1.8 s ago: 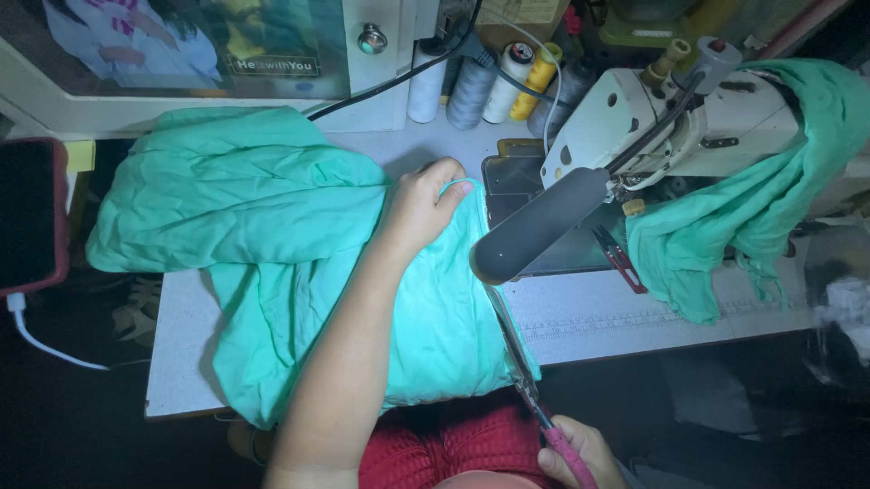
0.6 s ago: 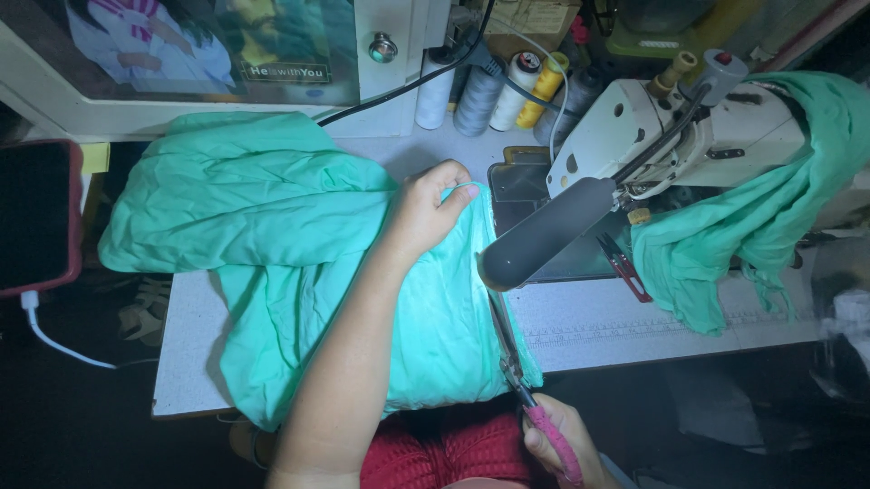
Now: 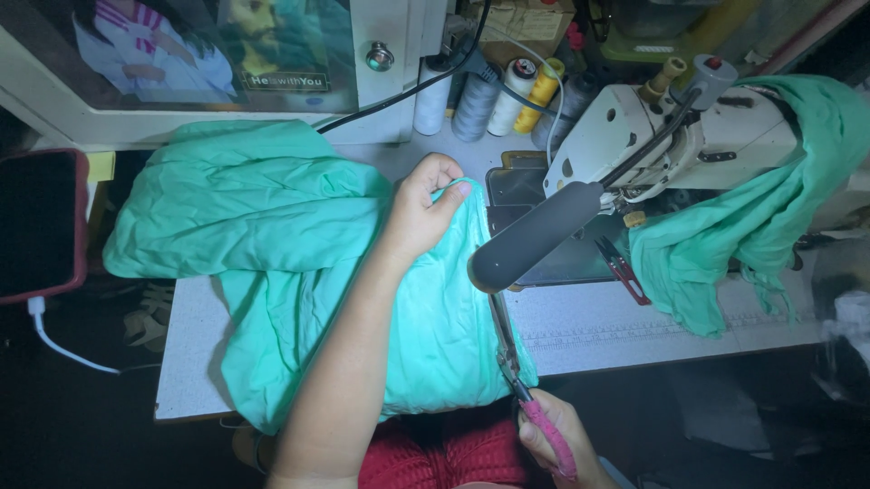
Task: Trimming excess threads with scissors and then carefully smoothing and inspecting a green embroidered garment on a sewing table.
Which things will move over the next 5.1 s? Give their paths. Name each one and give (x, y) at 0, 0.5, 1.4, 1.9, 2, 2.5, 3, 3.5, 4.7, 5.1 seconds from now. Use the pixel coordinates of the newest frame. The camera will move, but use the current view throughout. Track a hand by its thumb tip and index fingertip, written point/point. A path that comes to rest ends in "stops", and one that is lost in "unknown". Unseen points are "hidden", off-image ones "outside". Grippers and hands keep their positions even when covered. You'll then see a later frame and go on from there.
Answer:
large scissors with pink handle: (510, 368) (495, 351) (506, 346) (503, 344) (501, 344) (506, 335) (505, 331) (508, 328) (628, 445) (625, 432)
left hand: (464, 186)/(459, 182) (462, 185)/(454, 174) (478, 237)/(478, 184) (478, 236)/(479, 186) (480, 236)/(479, 186) (492, 246)/(487, 192) (493, 249)/(489, 193) (489, 241)/(485, 190) (436, 216)/(451, 194) (438, 215)/(455, 188)
right hand: (520, 424)/(531, 434) (507, 417)/(512, 422) (516, 410)/(520, 413) (506, 404)/(514, 421) (501, 402)/(512, 419) (508, 397)/(513, 411) (506, 390)/(513, 406) (503, 379)/(508, 392) outside/(680, 457) (687, 447)/(672, 472)

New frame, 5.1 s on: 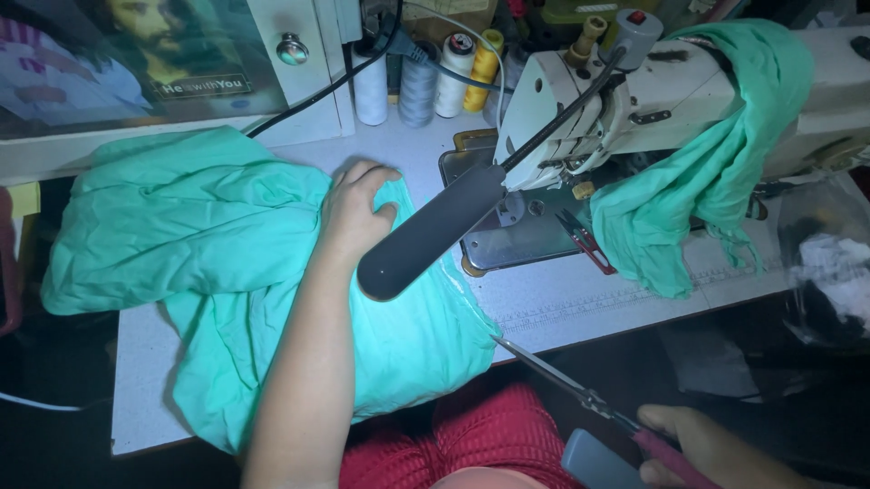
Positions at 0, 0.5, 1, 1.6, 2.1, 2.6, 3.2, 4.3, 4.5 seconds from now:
large scissors with pink handle: (594, 402) (578, 392) (582, 394) (581, 400) (580, 410) (562, 427) (563, 434) (557, 429) (556, 428)
left hand: (385, 206)/(399, 176) (382, 210)/(398, 175) (474, 319)/(480, 307) (485, 301)/(498, 289) (478, 331)/(478, 329) (478, 324)/(478, 326) (477, 323)/(483, 325) (436, 214)/(390, 164) (410, 207)/(404, 199)
right hand: (652, 410)/(643, 436) (617, 456)/(625, 446) (624, 466)/(628, 455) (604, 462)/(594, 455) (619, 464)/(612, 430) (580, 458)/(572, 469) (575, 457)/(583, 484) unknown

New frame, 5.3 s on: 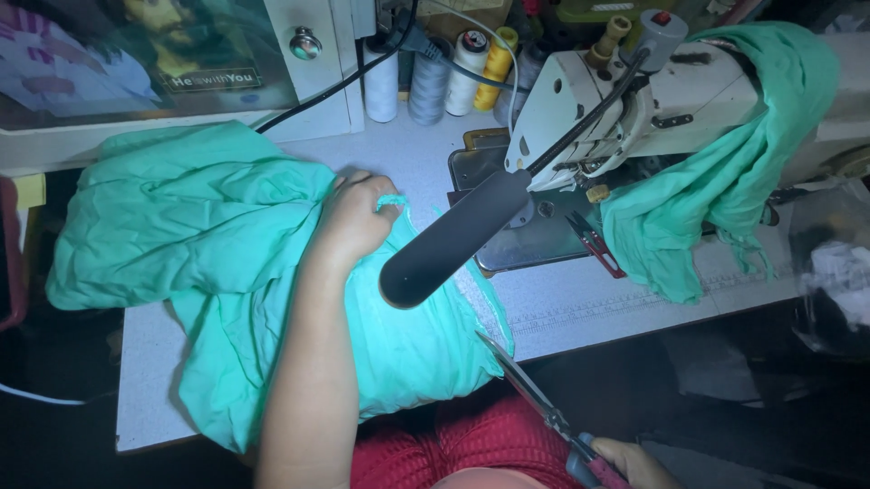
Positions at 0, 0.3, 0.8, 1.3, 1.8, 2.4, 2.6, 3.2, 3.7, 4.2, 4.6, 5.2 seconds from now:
large scissors with pink handle: (556, 420) (552, 421) (541, 412) (534, 403) (535, 404) (527, 389) (526, 386) (527, 385) (517, 376) (516, 374) (506, 365) (509, 380)
left hand: (397, 204)/(395, 193) (401, 193)/(394, 199) (409, 185)/(405, 185) stops
right hand: (576, 469)/(564, 471) (576, 459)/(560, 469) (559, 476)/(573, 476) (556, 469)/(566, 466) (548, 469)/(565, 469) (552, 457)/(558, 451) (551, 455)/(556, 447) (542, 451)/(554, 451) (538, 443)/(541, 438) (532, 437)/(554, 436) (530, 436)/(541, 425) (510, 455)/(502, 433)

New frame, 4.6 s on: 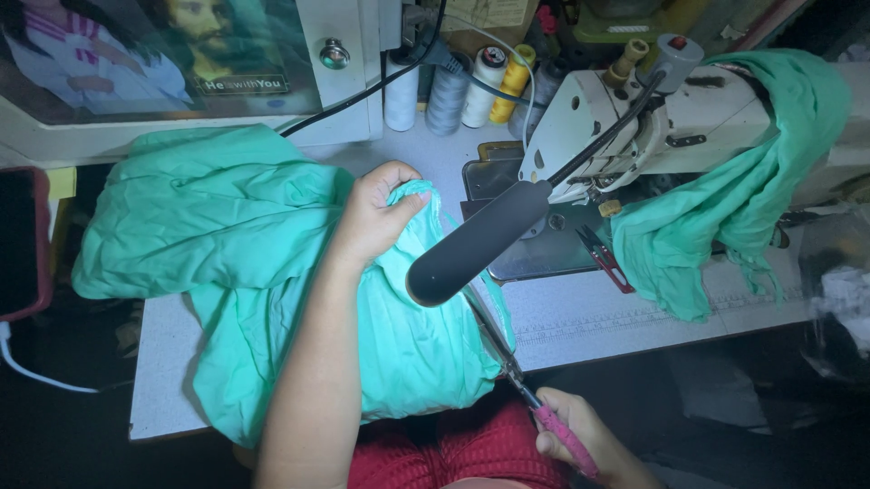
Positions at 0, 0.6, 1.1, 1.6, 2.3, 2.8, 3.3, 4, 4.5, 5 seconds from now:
right hand: (535, 441)/(545, 432) (514, 458)/(507, 437) (533, 450)/(523, 438) (526, 443)/(519, 437) (522, 441)/(530, 436) (513, 442)/(533, 439) (512, 438)/(536, 436) (518, 438)/(534, 430) (515, 436)/(532, 428) (506, 429)/(533, 428)

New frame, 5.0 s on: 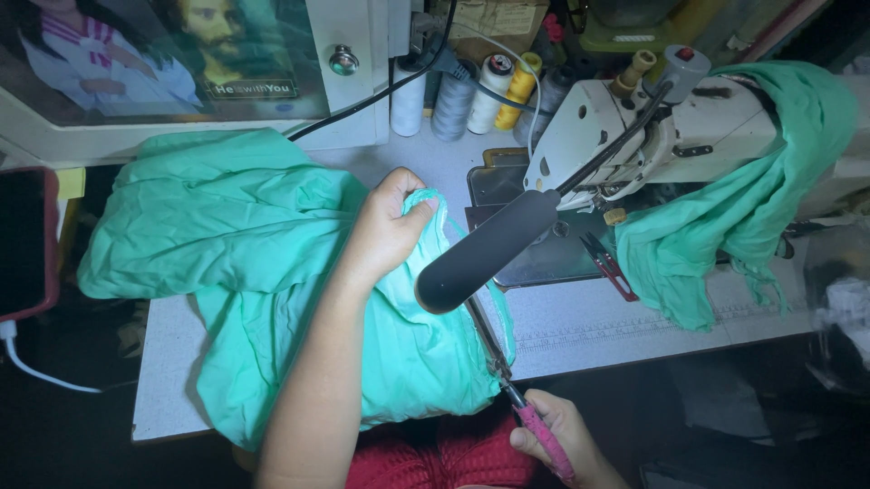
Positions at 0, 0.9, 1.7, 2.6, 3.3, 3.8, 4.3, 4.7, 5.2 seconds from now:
large scissors with pink handle: (500, 369) (495, 360) (501, 356) (498, 348) (502, 336) (502, 331) (501, 328) (503, 325) (552, 294)
left hand: (431, 199)/(422, 204) (436, 204)/(426, 208) (442, 205)/(430, 211) (448, 212)/(441, 220) (453, 221)/(443, 231) (450, 225)/(441, 233) (456, 227)/(446, 235) (460, 232)/(454, 241) (405, 225)/(412, 197)
right hand: (509, 435)/(536, 434) (507, 431)/(527, 424) (508, 424)/(528, 421) (500, 414)/(522, 418) (502, 411)/(519, 406) (500, 405)/(520, 404) (500, 405)/(524, 401) (503, 402)/(519, 396) (555, 357)/(591, 356)

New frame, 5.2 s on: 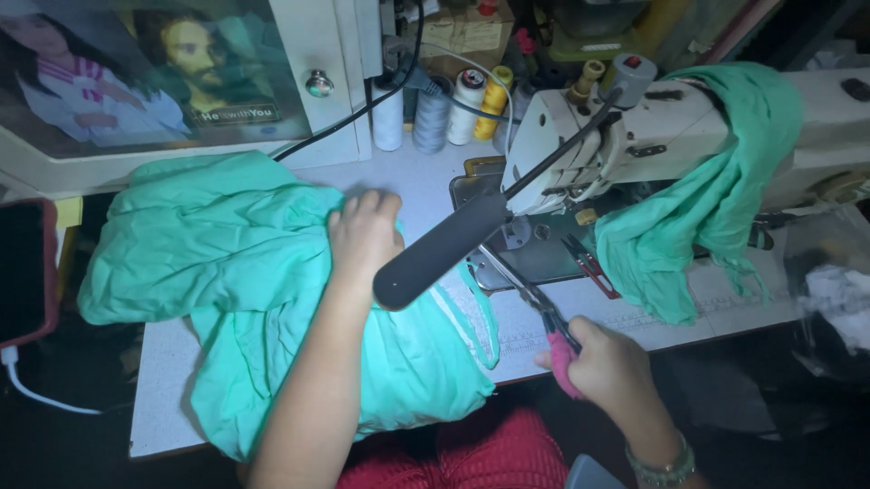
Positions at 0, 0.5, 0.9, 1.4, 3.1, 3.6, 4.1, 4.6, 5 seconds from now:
green embroidered garment: (283, 303) (288, 309) (322, 317) (322, 317) (264, 442) (257, 434) outside (302, 382) (360, 353)
large scissors with pink handle: (536, 296) (528, 273) (509, 275) stops
thin strip of green fabric: (485, 310) (486, 297) (531, 298) (736, 320) hidden hidden hidden (785, 348) (785, 348)
left hand: (388, 235)/(394, 209) (458, 274)/(466, 270) (532, 292)/(533, 290) (561, 403)/(566, 356) outside unknown
right hand: (539, 358)/(575, 355) (552, 343)/(567, 312) (532, 325)/(526, 265) (785, 309)/(776, 303) outside (344, 452)/(339, 453) outside (370, 218)/(368, 220) (405, 200)/(401, 196)

